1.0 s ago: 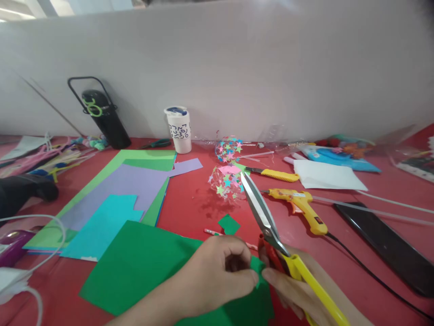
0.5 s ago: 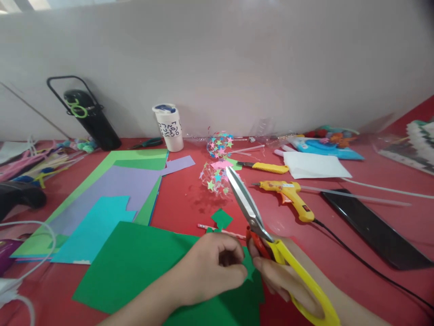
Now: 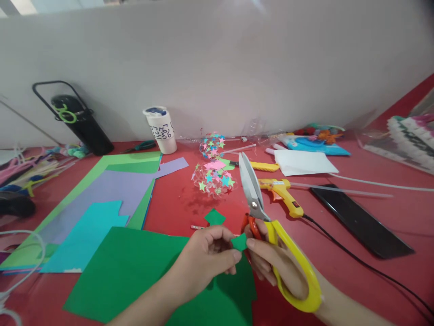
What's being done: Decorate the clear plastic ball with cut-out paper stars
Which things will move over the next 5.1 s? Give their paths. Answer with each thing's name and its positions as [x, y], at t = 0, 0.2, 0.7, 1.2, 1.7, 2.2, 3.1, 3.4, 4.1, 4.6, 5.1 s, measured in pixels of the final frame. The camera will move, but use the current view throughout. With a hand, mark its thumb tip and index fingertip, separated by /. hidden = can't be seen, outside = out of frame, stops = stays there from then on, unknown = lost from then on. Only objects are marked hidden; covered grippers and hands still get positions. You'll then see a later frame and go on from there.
yellow-handled scissors: [261, 219] [267, 220] [263, 220] [251, 236] [241, 251] [239, 251] [236, 249] stops
small green paper star cutout: [239, 243] [240, 241] [239, 240] [204, 207] [197, 205] stops
left hand: [247, 253]/[236, 248] [247, 247]/[236, 248] [243, 240]/[233, 244] [200, 209]/[198, 215] [191, 206]/[190, 211] [195, 210]/[192, 217] stops
right hand: [243, 235]/[261, 254] [242, 234]/[253, 246] [242, 235]/[256, 260] [242, 260]/[246, 257] [240, 279]/[240, 279] [241, 277]/[246, 282] [226, 276]/[236, 278] [231, 270]/[238, 283] [231, 272]/[223, 266] [231, 269]/[221, 265] [232, 267]/[227, 269]

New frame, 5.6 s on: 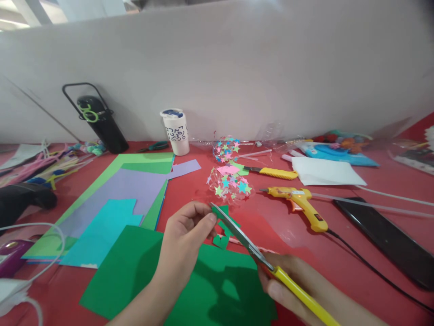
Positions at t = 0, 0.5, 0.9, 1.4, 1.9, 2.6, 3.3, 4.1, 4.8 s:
left hand: [216, 213]/[213, 218] [220, 217]/[216, 223] [218, 217]/[214, 225] [219, 217]/[216, 224] [221, 220]/[216, 229] [220, 219]/[214, 226] [223, 221]/[218, 225] [227, 221]/[220, 231] [227, 223]/[220, 230]
right hand: [258, 282]/[273, 298] [269, 284]/[263, 286] [257, 291]/[257, 282] [273, 284]/[286, 298] [273, 292]/[275, 297] [272, 285]/[274, 299] [270, 286]/[265, 289] [264, 291]/[271, 297] unknown

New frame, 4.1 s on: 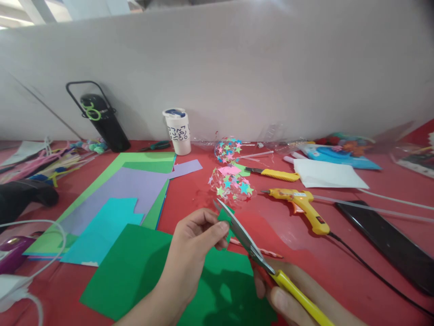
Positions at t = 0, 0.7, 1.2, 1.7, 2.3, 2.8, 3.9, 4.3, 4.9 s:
yellow-handled scissors: [265, 264] [266, 265] [267, 266] [266, 267] [268, 263] [281, 247] [280, 240] [287, 241] [275, 251]
small green paper star cutout: [226, 217] [227, 219] [228, 219] [228, 219] [223, 217] [259, 273] [260, 264] [262, 264] [226, 217]
left hand: [229, 222]/[222, 232] [229, 224]/[222, 230] [231, 225]/[224, 232] [231, 225]/[223, 233] [224, 219]/[217, 224] [250, 284]/[253, 287] [263, 267]/[255, 266] [265, 268]/[254, 265] [226, 219]/[223, 224]

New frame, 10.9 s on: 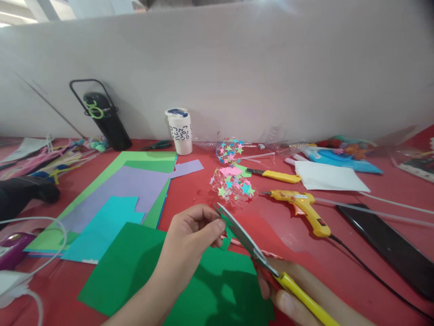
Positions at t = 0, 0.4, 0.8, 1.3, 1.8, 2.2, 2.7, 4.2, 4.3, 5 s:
yellow-handled scissors: [267, 266] [268, 266] [268, 266] [267, 265] [267, 262] [270, 262] [270, 264] hidden [269, 266] [289, 239]
small green paper star cutout: [224, 222] [225, 222] [225, 221] [225, 221] [224, 220] [229, 224] [230, 225] [232, 224] [232, 226] [268, 271]
left hand: [225, 221]/[222, 228] [226, 221]/[223, 229] [225, 221]/[223, 228] [224, 221]/[222, 227] [224, 220]/[221, 224] [230, 223]/[226, 230] [231, 225]/[227, 231] [234, 227]/[228, 234] [234, 227]/[227, 234] [279, 275]/[263, 274]
right hand: [269, 292]/[270, 301] [268, 296]/[250, 293] [275, 291]/[255, 284] [274, 293]/[263, 291] [267, 289]/[266, 290] [276, 292]/[265, 290] [278, 304]/[271, 300] unknown

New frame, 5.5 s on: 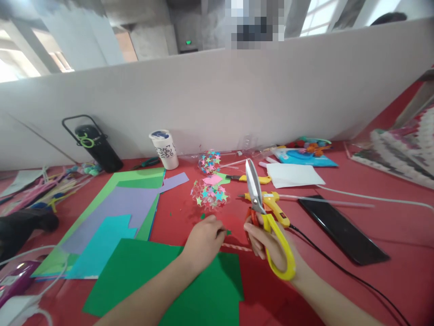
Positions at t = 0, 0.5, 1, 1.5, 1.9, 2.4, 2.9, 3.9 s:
yellow-handled scissors: [260, 211] [256, 212] [252, 214] [255, 211] [251, 212] [252, 203] [232, 222] [242, 230]
small green paper star cutout: [228, 233] [233, 224] stops
small green paper square: [205, 216] [205, 216] [205, 216] [212, 214] [210, 224] [205, 226] [203, 236] [205, 241]
left hand: [222, 231]/[227, 238] [200, 224]/[202, 227] [208, 233]/[206, 236] [208, 228]/[205, 231] [215, 236]/[210, 225] [208, 237]/[213, 231] [217, 244]/[215, 228] [225, 247]/[223, 244]
right hand: [244, 222]/[256, 238] [242, 222]/[249, 234] [239, 223]/[247, 235] [241, 219]/[248, 231] [238, 220]/[246, 232] [237, 213]/[247, 225] [223, 239]/[229, 241] [226, 243]/[234, 249]

